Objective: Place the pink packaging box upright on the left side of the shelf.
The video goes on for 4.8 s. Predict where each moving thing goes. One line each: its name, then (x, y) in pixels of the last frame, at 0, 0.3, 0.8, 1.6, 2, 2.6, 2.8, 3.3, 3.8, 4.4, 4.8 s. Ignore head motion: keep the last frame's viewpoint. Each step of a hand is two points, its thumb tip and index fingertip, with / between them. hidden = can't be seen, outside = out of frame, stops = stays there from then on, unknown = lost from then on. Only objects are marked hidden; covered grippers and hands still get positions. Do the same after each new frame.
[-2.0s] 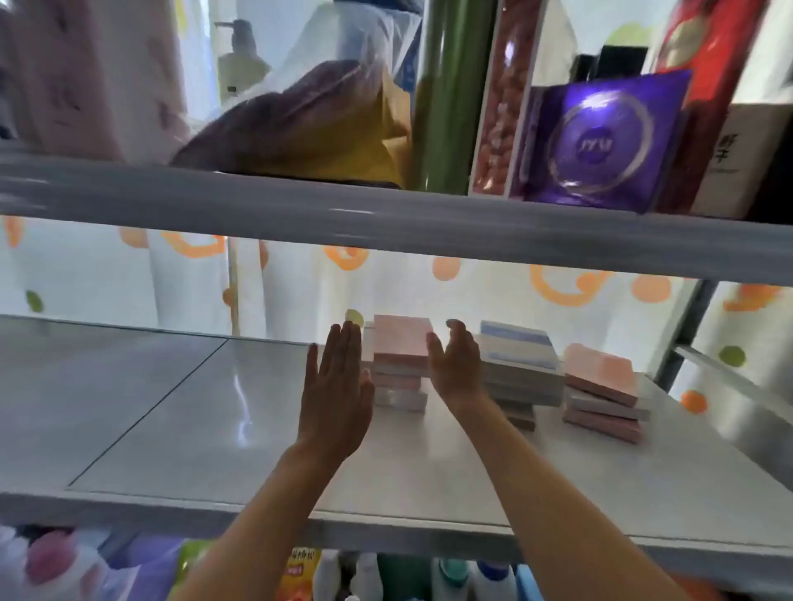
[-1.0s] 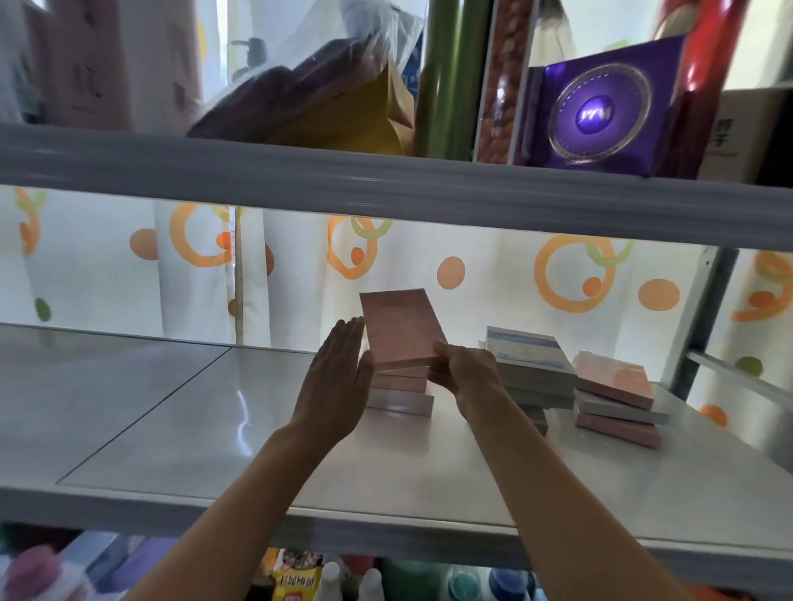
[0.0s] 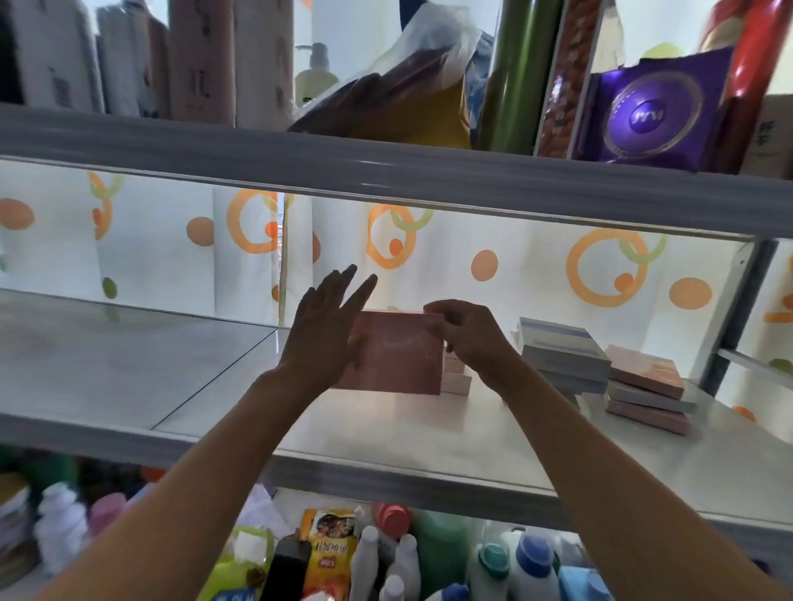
pink packaging box: (390, 352) (408, 354) (356, 301) (347, 307) (378, 321) (387, 321) (381, 316) (348, 320) (335, 324) stops
left hand: (364, 332)/(368, 277) (377, 324)/(384, 323) (333, 316)/(335, 317) (324, 333)/(329, 320) (376, 349)/(376, 339) (399, 363)/(390, 337) (395, 356)/(377, 334) (314, 335)/(315, 324) (308, 346)/(319, 335) (310, 341)/(317, 326) (318, 339)/(309, 330)
right hand: (428, 321)/(424, 313) (430, 308)/(420, 300) (396, 297)/(397, 278) (343, 306)/(361, 292) (388, 294)/(363, 303) (426, 295)/(367, 300) (398, 301)/(362, 309) (366, 343)/(362, 328) (359, 332)/(349, 327) (353, 342)/(353, 319) (354, 340)/(364, 324)

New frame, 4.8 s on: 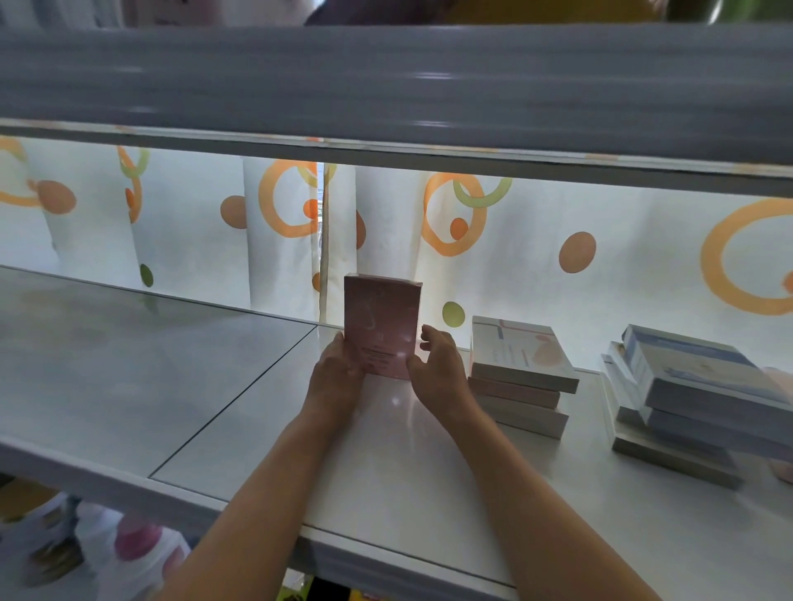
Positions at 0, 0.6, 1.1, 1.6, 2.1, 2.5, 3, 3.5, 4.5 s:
white box with red and blue lines: (520, 353) (520, 353) (518, 349) (533, 343) (545, 296) (543, 300) (545, 302) (562, 300) (525, 313)
left hand: (361, 351)/(351, 337) (403, 353)/(410, 349) (487, 347)/(478, 369) (500, 336)/(501, 349) (499, 330)/(495, 302) (490, 320)/(489, 306) (486, 312)/(469, 295) (497, 319)/(487, 299) (498, 342)/(489, 311)
right hand: (406, 352)/(418, 330) (459, 334)/(463, 305) (557, 357)/(562, 376) (567, 351)/(563, 386) (566, 350)/(557, 341) (559, 353)/(555, 346) (567, 350)/(562, 340) (563, 351)/(563, 344) (582, 351)/(613, 325)

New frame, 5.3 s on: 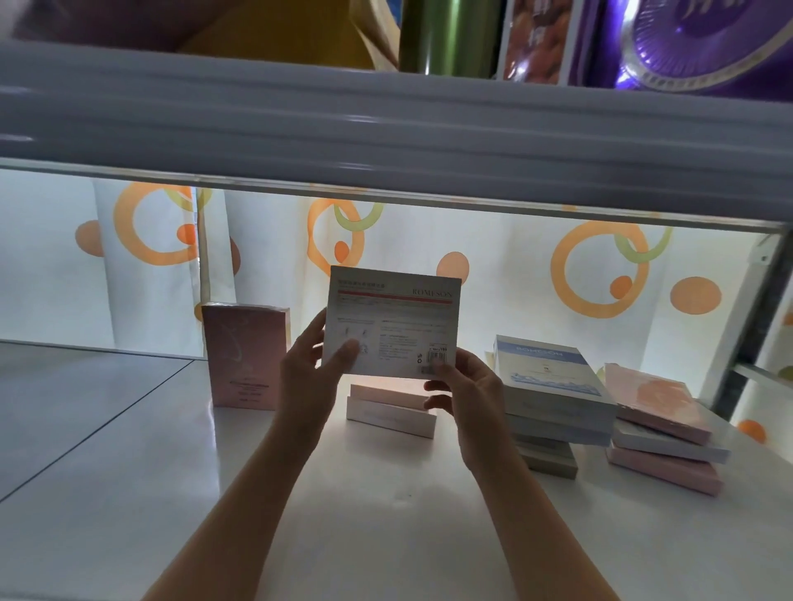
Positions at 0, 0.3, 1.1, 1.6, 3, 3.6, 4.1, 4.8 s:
white box with red and blue lines: (392, 322) (394, 317) (391, 330) (402, 395) (437, 445) stops
pink packaging box: (390, 390) (390, 390) (390, 390) (390, 390) (390, 390) (390, 390) (414, 373) (356, 313)
left hand: (356, 341)/(344, 309) (380, 353)/(357, 324) (375, 348)/(373, 329) (378, 391)/(356, 351) (376, 365)/(374, 349) (398, 409)/(394, 383) (369, 386)/(388, 375) (321, 382)/(343, 332)
right hand: (434, 360)/(435, 347) (418, 358)/(435, 348) (433, 346)/(469, 320) (461, 368)/(468, 325) (498, 392)/(478, 352) (476, 323)/(455, 323) (473, 317)/(453, 319) (425, 276)/(448, 262)

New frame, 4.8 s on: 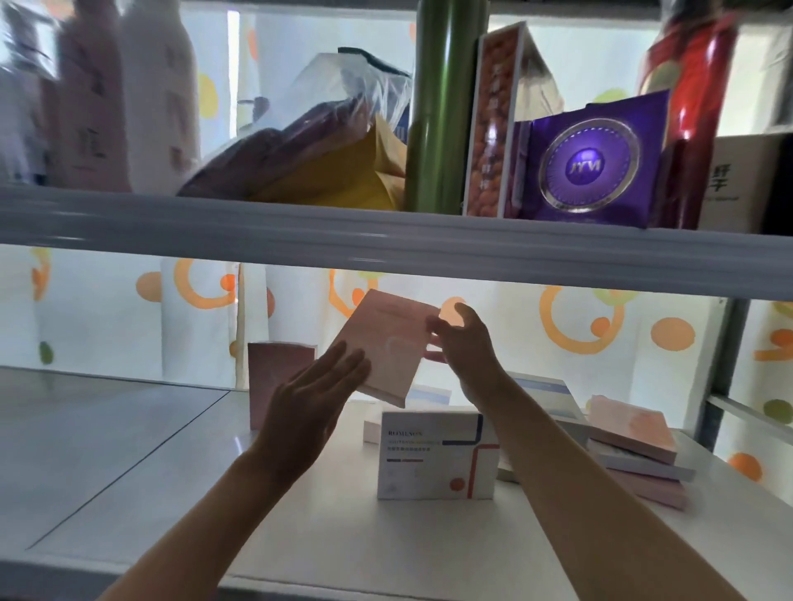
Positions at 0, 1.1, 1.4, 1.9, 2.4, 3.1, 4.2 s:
pink packaging box: (382, 347) (209, 402) (179, 428) (204, 425) (236, 434) (222, 416) (242, 440)
left hand: (345, 404)/(364, 363) (201, 414)/(214, 396) (180, 385)/(181, 357) (204, 407)/(181, 369) (218, 412)/(202, 392) (262, 394)/(234, 379) (194, 424)/(203, 414)
right hand: (426, 320)/(445, 308) (312, 398)/(334, 353) (291, 417)/(296, 387) (275, 439)/(274, 428) (282, 458)/(272, 449) (251, 462)/(244, 436) (281, 472)/(264, 463)

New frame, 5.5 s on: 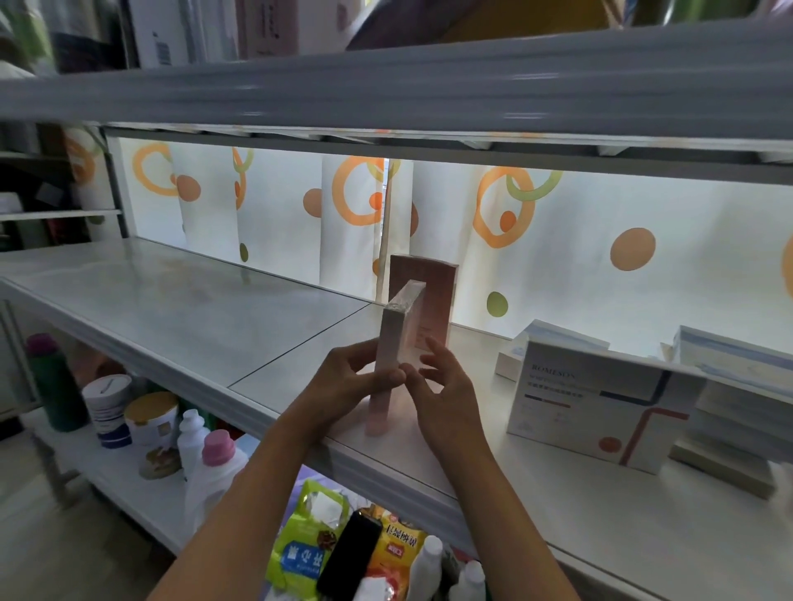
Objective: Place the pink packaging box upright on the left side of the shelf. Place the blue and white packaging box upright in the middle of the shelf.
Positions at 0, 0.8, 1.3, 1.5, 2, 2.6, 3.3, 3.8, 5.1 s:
white box with red and blue lines: (602, 406) (602, 406) (602, 406) (602, 406) (602, 406) (602, 406) (602, 406) (602, 406) outside
pink packaging box: (396, 353) (394, 331) (406, 316) stops
left hand: (411, 367)/(407, 342) (356, 331)/(359, 307) (377, 319)/(380, 301) (382, 325)/(384, 295) (384, 328)/(379, 286) (371, 332)/(360, 282) (512, 325)/(536, 293) (659, 493)/(634, 421) (687, 445)/(685, 404)
right hand: (400, 360)/(422, 330) (409, 360)/(425, 338) (400, 348)/(425, 329) (409, 358)/(422, 332) (400, 370)/(417, 326) (422, 373)/(432, 325) (629, 350)/(576, 312) (669, 379)/(619, 354) outside

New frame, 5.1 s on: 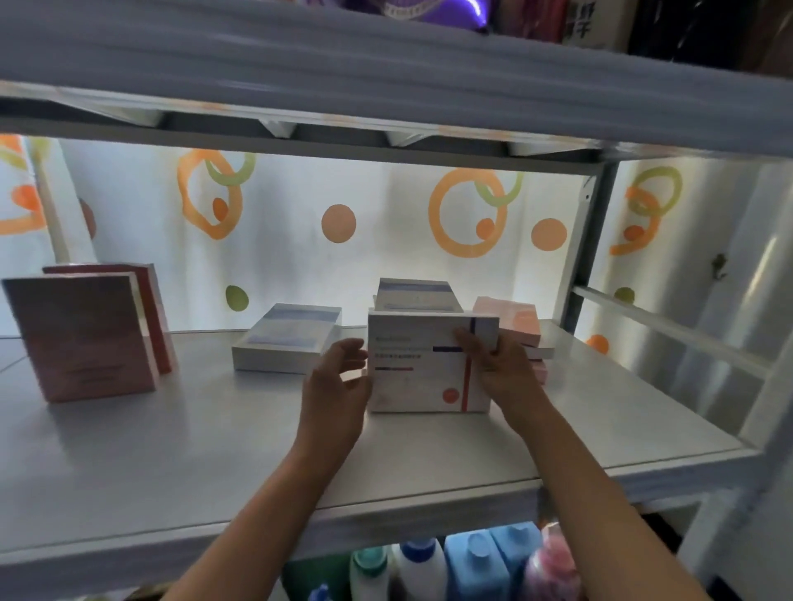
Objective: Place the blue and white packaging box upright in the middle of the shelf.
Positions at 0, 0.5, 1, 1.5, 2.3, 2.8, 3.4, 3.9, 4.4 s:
blue and white packaging box: (287, 337) (287, 337) (287, 337) (287, 337) (293, 360) (285, 382) (278, 368) (257, 328) (258, 326)
left hand: (375, 373)/(368, 342) (379, 379)/(364, 345) (376, 389)/(361, 348) (328, 384)/(325, 337) (295, 355)/(283, 378) (291, 377)/(240, 392) (225, 379)/(213, 355) (193, 363)/(205, 332) (189, 338)/(198, 331)
right hand: (453, 329)/(453, 327) (462, 322)/(461, 337) (467, 324)/(467, 333) (481, 377)/(482, 385) (414, 333)/(417, 332) (399, 345)/(400, 345) (302, 391)/(301, 402) (289, 357)/(283, 343) (263, 373)/(286, 340)

